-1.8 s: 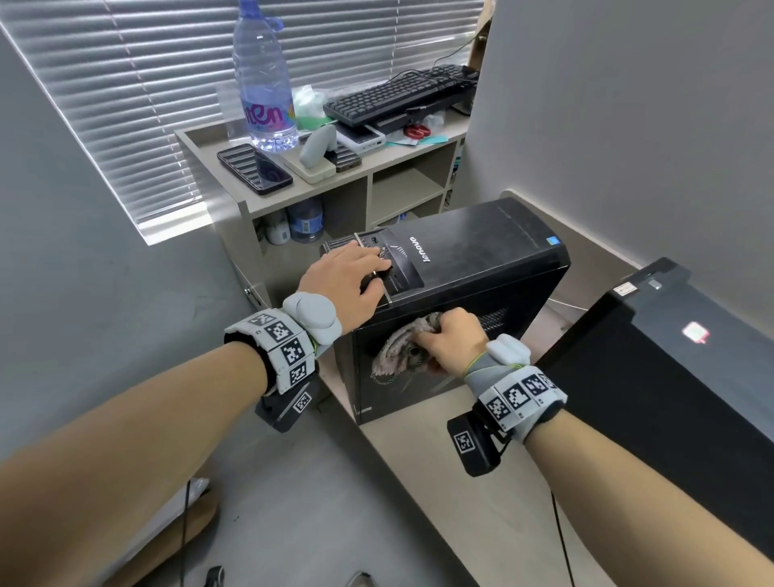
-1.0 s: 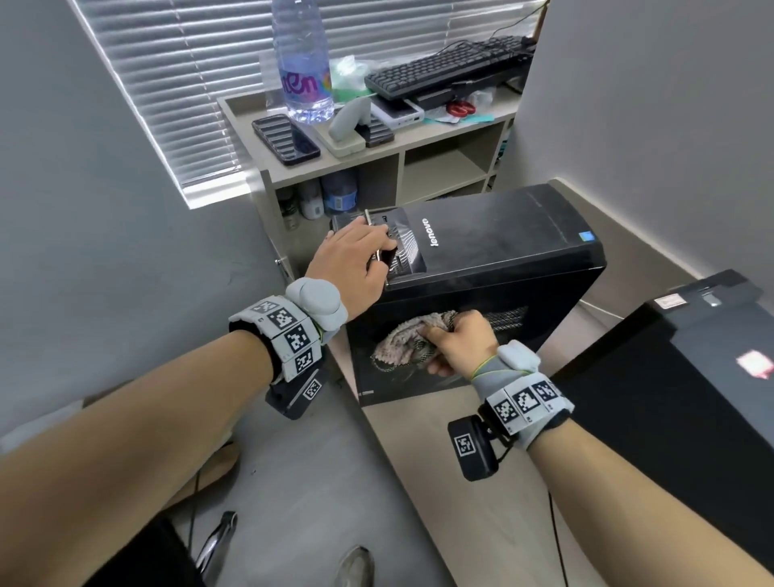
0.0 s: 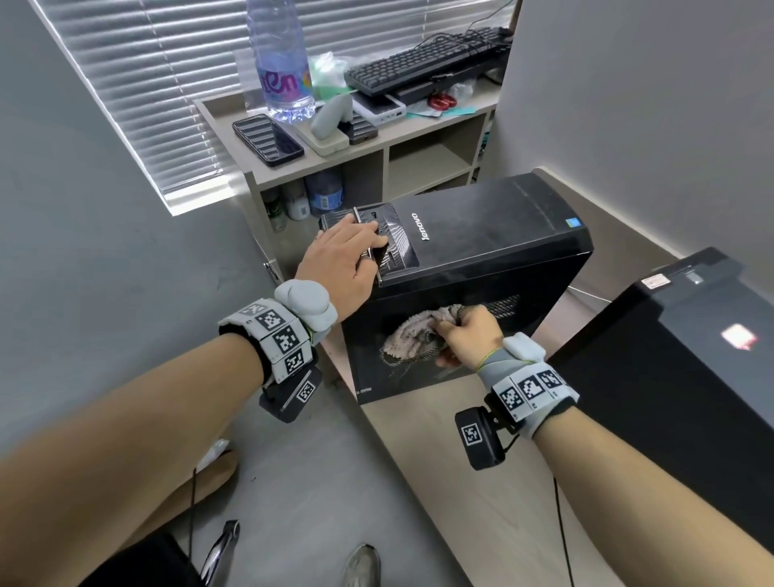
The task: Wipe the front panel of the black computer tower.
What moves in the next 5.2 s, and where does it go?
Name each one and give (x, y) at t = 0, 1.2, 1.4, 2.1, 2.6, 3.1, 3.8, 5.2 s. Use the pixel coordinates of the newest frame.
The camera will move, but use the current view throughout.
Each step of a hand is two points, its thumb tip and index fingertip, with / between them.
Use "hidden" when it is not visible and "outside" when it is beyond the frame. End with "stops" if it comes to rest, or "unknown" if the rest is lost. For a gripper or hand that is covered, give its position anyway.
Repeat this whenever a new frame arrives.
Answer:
black Lenovo computer tower: (452, 278) (440, 278) (439, 279) (438, 280) (441, 278) (441, 278) (435, 284) (445, 289)
gray-brown cleaning rag: (416, 335) (360, 375) (341, 363) (372, 390) (363, 384) (354, 392) (397, 391) (407, 384)
left hand: (363, 258)/(385, 241) (366, 257)/(385, 242) (366, 258)/(386, 242) (366, 258)/(385, 243) (367, 256)/(384, 241) (370, 263)/(377, 242) (361, 289)/(360, 260) (357, 290)/(358, 260)
right hand: (434, 326)/(445, 340) (371, 359)/(375, 379) (357, 353)/(367, 378) (375, 377)/(380, 389) (372, 377)/(381, 387) (367, 387)/(373, 397) (403, 387)/(404, 390) (406, 375)/(414, 388)

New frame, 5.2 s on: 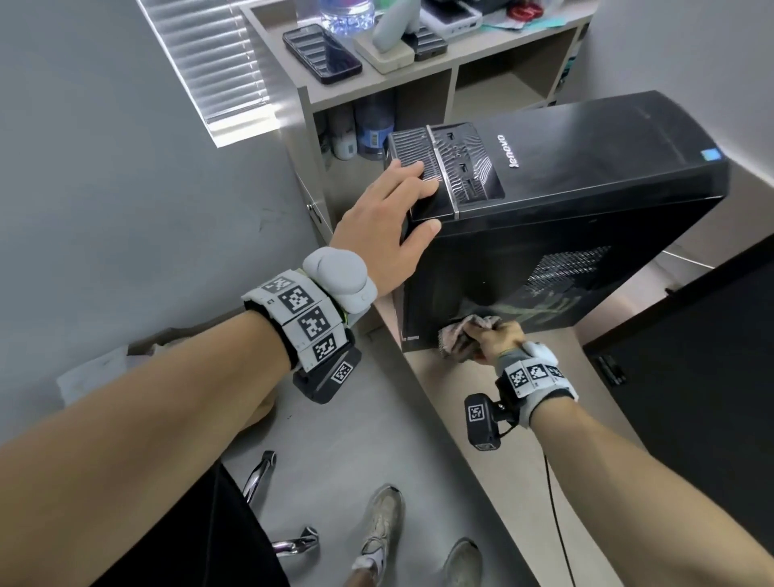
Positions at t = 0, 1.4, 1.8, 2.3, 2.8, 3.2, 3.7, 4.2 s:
black Lenovo computer tower: (538, 221) (555, 214) (547, 211) (545, 211) (542, 209) (532, 205) (522, 206) (539, 206)
gray-brown cleaning rag: (462, 335) (446, 324) (437, 329) (431, 321) (432, 322) (415, 345) (395, 352) (447, 313)
left hand: (430, 219)/(432, 185) (432, 215)/(432, 182) (433, 214)/(431, 183) (431, 213)/(432, 180) (432, 208)/(432, 176) (430, 213)/(432, 180) (426, 220)/(428, 187) (427, 198)/(431, 166)
right hand: (461, 326)/(471, 340) (452, 310)/(457, 323) (442, 316)/(448, 325) (446, 305)/(448, 316) (444, 310)/(447, 318) (425, 336)/(422, 343) (408, 345)/(406, 352) (458, 302)/(465, 312)

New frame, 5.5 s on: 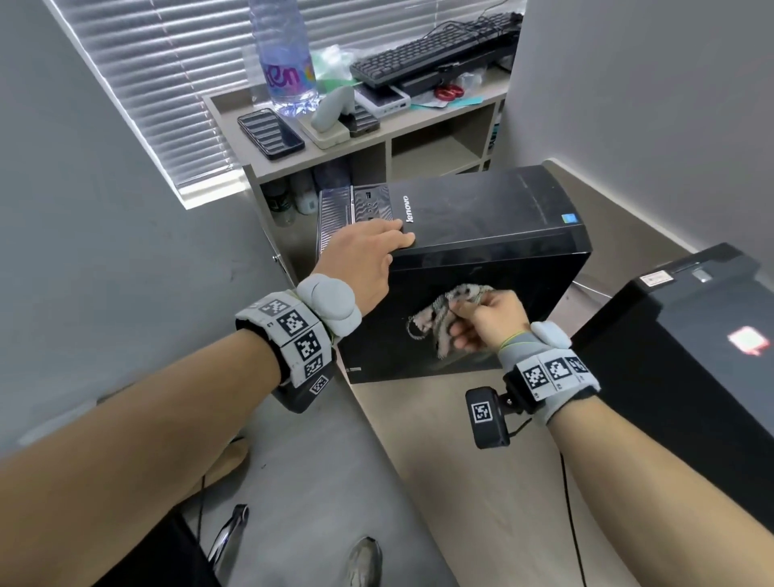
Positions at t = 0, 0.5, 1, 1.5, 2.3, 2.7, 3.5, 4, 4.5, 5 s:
black Lenovo computer tower: (452, 269) (449, 267) (448, 265) (446, 260) (439, 263) (437, 266) (423, 271) (423, 266) (425, 261) (427, 259)
gray-brown cleaning rag: (443, 315) (431, 336) (475, 364) (407, 382) (424, 380) (387, 360) (453, 346) (475, 331) (443, 357) (417, 355)
left hand: (381, 252)/(406, 233) (381, 263)/(405, 243) (382, 261)/(406, 240) (383, 258)/(407, 238) (379, 264)/(404, 244) (375, 267)/(401, 246) (349, 252)/(373, 235) (466, 250)/(473, 223) (463, 261)/(472, 229) (466, 259)/(472, 229)
right hand: (451, 307)/(456, 325) (437, 327)/(444, 346) (476, 362)/(481, 366) (411, 381)/(409, 384) (436, 377)/(435, 372) (401, 350)/(399, 357) (461, 341)/(466, 350) (490, 326)/(488, 337) (453, 343)/(450, 359) (425, 342)/(424, 359)

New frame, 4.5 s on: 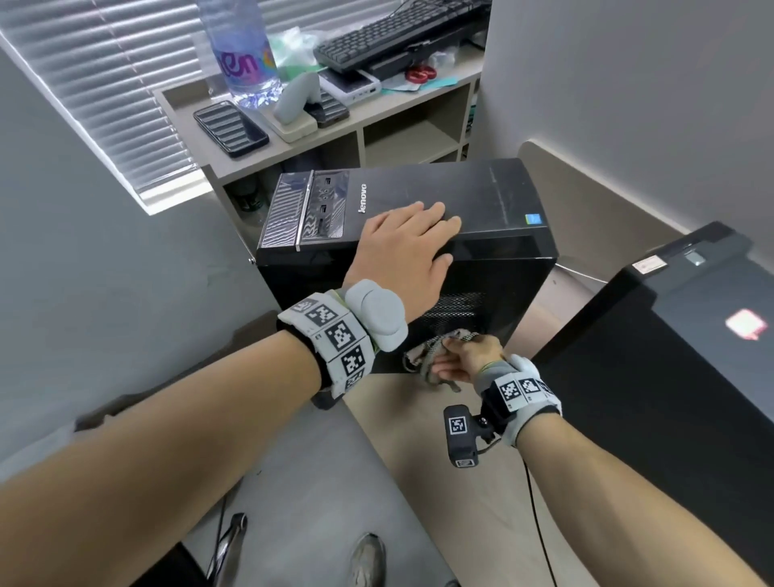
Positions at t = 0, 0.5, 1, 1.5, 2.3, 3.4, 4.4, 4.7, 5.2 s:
gray-brown cleaning rag: (432, 356) (405, 356) (459, 335) (490, 327) (504, 286) (410, 376) (491, 326) (489, 334) (463, 368)
right hand: (442, 340)/(440, 358) (413, 341)/(412, 359) (471, 325)/(471, 344) (502, 311)/(502, 330) (526, 265)/(517, 291) (419, 371)/(420, 364) (501, 321)/(499, 326) (497, 333)/(501, 333) (470, 366)/(474, 358)

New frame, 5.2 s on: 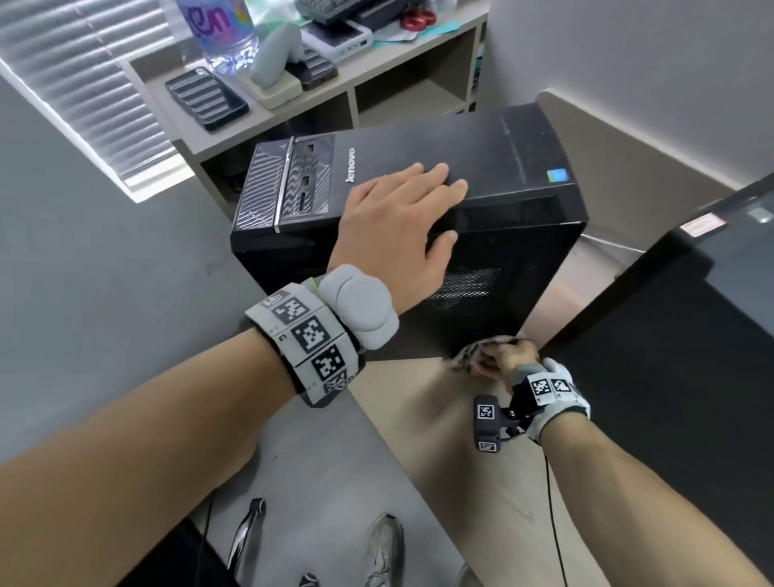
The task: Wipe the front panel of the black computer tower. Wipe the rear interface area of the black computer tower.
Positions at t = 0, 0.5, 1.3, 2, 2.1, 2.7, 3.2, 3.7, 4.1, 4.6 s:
black Lenovo computer tower: (411, 230) (401, 241) (388, 252) (403, 255) (404, 254) (400, 240) (406, 250) (394, 267) (400, 272) (398, 276)
gray-brown cleaning rag: (476, 352) (435, 300) (556, 213) (523, 130) (522, 128) (535, 137) (545, 262) (535, 290) (551, 303) (499, 358)
left hand: (448, 234)/(457, 187) (445, 235)/(460, 182) (442, 232)/(445, 202) (316, 203)/(246, 196) (327, 204)/(253, 178) (359, 188)/(287, 157) (389, 161)/(344, 120) (407, 218)/(366, 175) (423, 232)/(392, 189) (421, 233)/(392, 186)
right hand: (485, 350)/(489, 341) (436, 291)/(436, 293) (568, 194)/(575, 198) (527, 150)/(522, 114) (533, 144)/(525, 121) (516, 121)/(520, 111) (538, 213)/(553, 228) (529, 259)/(556, 236) (546, 280)/(588, 256) (498, 329)/(516, 342)

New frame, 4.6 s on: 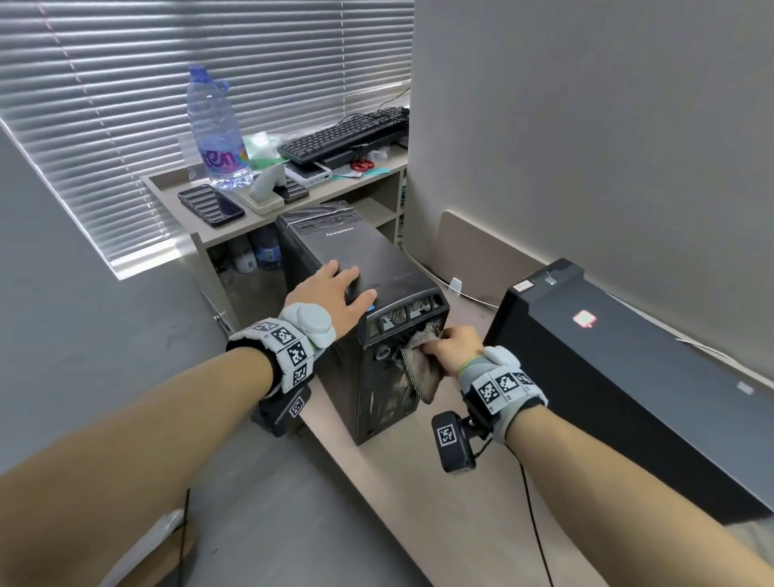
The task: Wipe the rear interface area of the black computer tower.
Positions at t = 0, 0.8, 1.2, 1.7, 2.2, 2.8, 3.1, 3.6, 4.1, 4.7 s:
gray-brown cleaning rag: (422, 364) (388, 378) (373, 380) (376, 375) (415, 371) (404, 370) (400, 374) (390, 373) (398, 373) (374, 402)
right hand: (421, 348)/(430, 352) (384, 352)/(403, 368) (363, 355)/(393, 369) (368, 343)/(397, 356) (436, 339)/(442, 352) (405, 365)/(415, 367) (403, 361)/(411, 373) (399, 354)/(408, 367) (393, 381)/(404, 370) (375, 393)/(383, 406)

